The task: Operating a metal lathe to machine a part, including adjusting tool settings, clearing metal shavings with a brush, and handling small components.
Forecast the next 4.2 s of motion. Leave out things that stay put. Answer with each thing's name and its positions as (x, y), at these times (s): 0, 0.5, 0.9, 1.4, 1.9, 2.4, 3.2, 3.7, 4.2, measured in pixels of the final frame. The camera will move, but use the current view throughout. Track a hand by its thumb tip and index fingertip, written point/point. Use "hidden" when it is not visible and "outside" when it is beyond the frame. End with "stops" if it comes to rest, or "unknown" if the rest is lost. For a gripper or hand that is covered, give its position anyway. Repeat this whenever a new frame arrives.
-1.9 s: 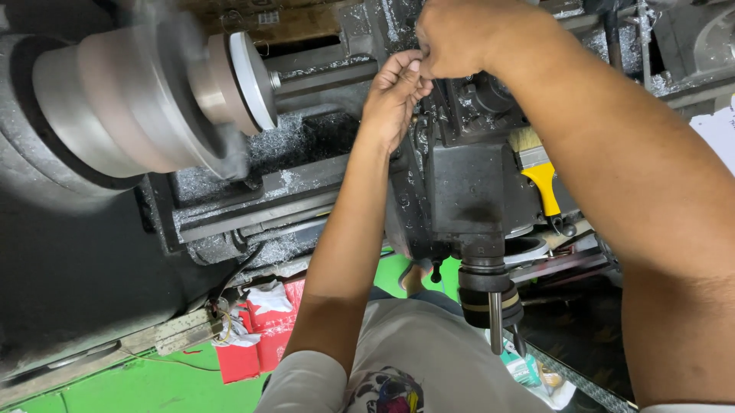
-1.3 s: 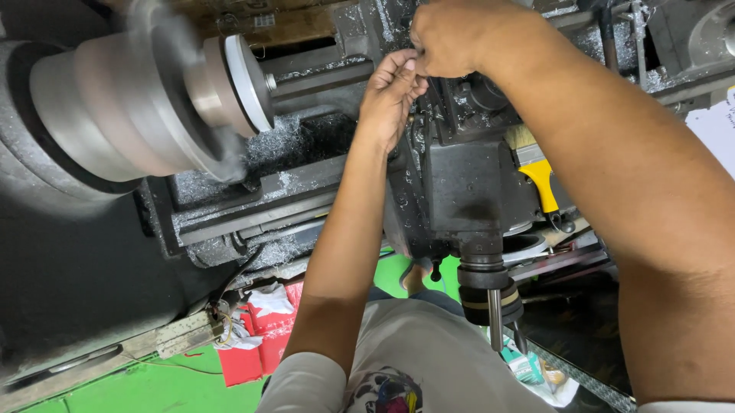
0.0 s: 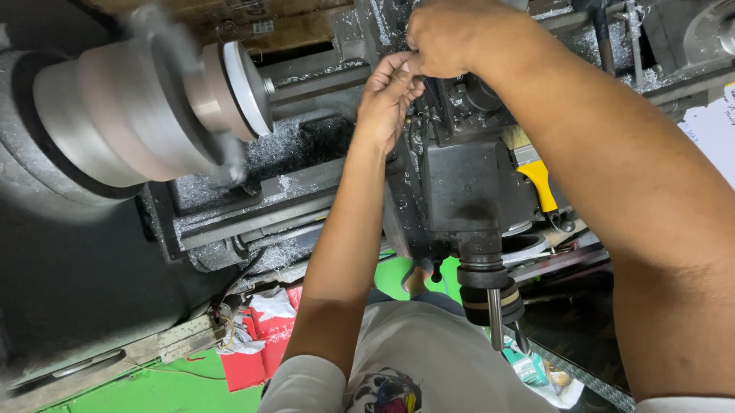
green-handled screwdriver: hidden (433, 4) (432, 31) (434, 37) (432, 39) (427, 49) hidden hidden hidden
right hand: (407, 66)/(435, 65) (426, 30)/(412, 11) (438, 41)/(414, 30) (441, 44)/(420, 51) (433, 51)/(418, 39) (430, 58)/(434, 58) (422, 55)/(427, 46) (415, 49)/(430, 39) (420, 51)/(421, 32)

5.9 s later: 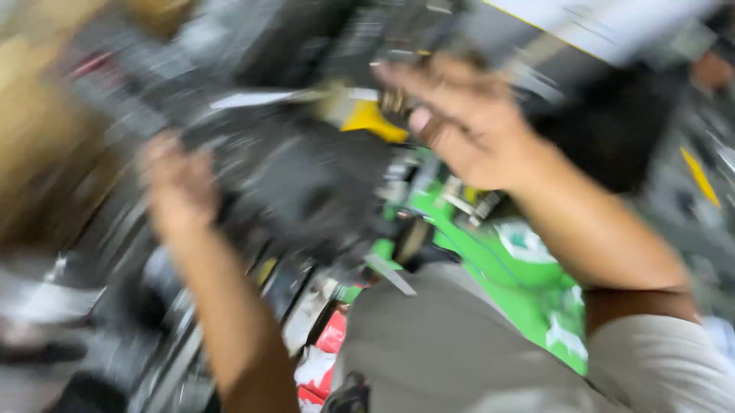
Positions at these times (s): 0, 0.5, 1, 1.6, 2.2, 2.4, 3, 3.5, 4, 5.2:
green-handled screwdriver: (399, 103) (670, 215) hidden hidden hidden hidden hidden hidden hidden hidden
compound slide dial with steel crank handle: (358, 258) (358, 258) (358, 258) (358, 258) (360, 271) (350, 269) (326, 283) stops
black cross-slide handwheel with tan band: (411, 241) (411, 241) (411, 241) (411, 241) (411, 241) (411, 241) (405, 257) (396, 272) (389, 273) (373, 312)
silver carriage handwheel: (426, 177) (426, 177) (426, 177) (417, 175) (415, 173) (415, 183) (410, 191) (401, 198) (398, 208) (386, 228)
left hand: (193, 154)/(173, 142) (176, 161)/(171, 166) (178, 183)/(165, 177) (290, 298)/(283, 294) (388, 294)/(400, 267) (393, 311)/(407, 274) (445, 261)/(442, 263) (436, 275)/(432, 278) (410, 297)/(415, 297) (390, 338)/(399, 353)
right hand: (419, 119)/(386, 72) (667, 209)/(682, 217) (654, 167)/(688, 167) (431, 210)/(429, 217) (416, 212)/(423, 217) (416, 198)/(419, 203) (435, 189)/(432, 192) (411, 204)/(417, 212) (406, 224)/(411, 228) (392, 242)/(401, 244)

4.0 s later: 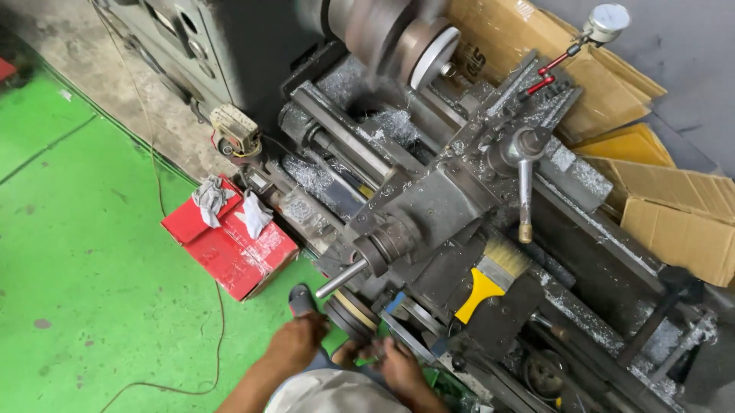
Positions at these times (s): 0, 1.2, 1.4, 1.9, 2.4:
black cross-slide handwheel with tan band: (353, 314) (326, 291) (322, 288) (314, 281) (310, 282)
silver carriage handwheel: (408, 336) (386, 318) (382, 312) (378, 308) (373, 307)
left hand: (330, 332)/(325, 337) (303, 303)/(286, 309) (299, 298)/(292, 304) (285, 284)/(279, 292) (303, 311)/(299, 318)
right hand: (389, 342)/(381, 346) (370, 322)/(365, 331) (371, 340)/(368, 335) (379, 343)/(376, 340) (338, 307)/(333, 301)

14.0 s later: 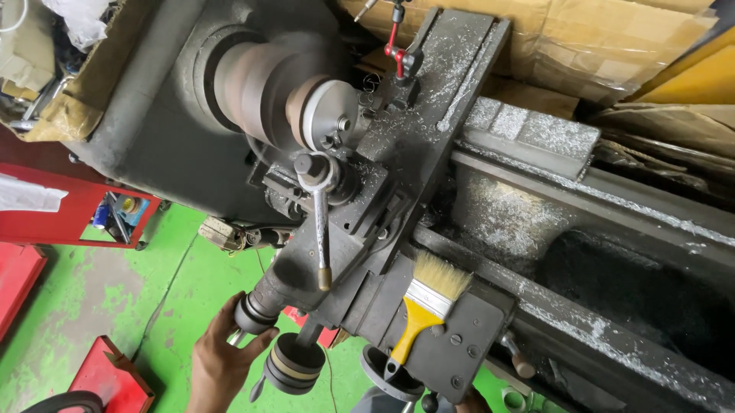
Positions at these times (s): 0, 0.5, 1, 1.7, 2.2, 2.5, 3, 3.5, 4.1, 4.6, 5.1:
left hand: (274, 335)/(242, 296) (273, 335)/(252, 297) (262, 332)/(256, 313) (235, 325)/(247, 317) (252, 334)/(249, 293) (268, 317)/(238, 291) (269, 333)/(245, 291) (269, 325)/(236, 296) (269, 333)/(241, 295) (264, 336)/(249, 297) (266, 320)/(239, 294)

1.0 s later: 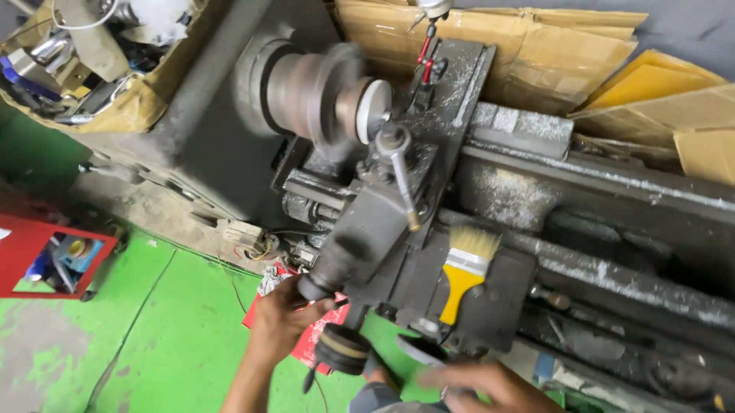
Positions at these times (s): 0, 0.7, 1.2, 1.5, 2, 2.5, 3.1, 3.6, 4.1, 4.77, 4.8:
compound slide dial with steel crank handle: (316, 288) (312, 289) (311, 290) (312, 287) (307, 292) (311, 292) (299, 299) (303, 298) stops
left hand: (331, 304)/(315, 292) (311, 295)/(311, 294) (318, 309)/(302, 278) (323, 299)/(293, 275) (320, 318)/(292, 280) (325, 306)/(294, 279) (317, 322)/(285, 287) (314, 323)/(293, 288) (320, 303)/(294, 278) (319, 321)/(292, 281) (319, 321)/(293, 280)
right hand: (453, 394)/(426, 373) (335, 290)/(316, 285) (317, 290)/(313, 283) (311, 285)/(304, 283) (327, 294)/(313, 280) (316, 288)/(305, 281) (315, 299)/(308, 291) (324, 291)/(310, 272) (313, 293)/(310, 288) (325, 295)/(313, 278) (324, 295)/(314, 278)

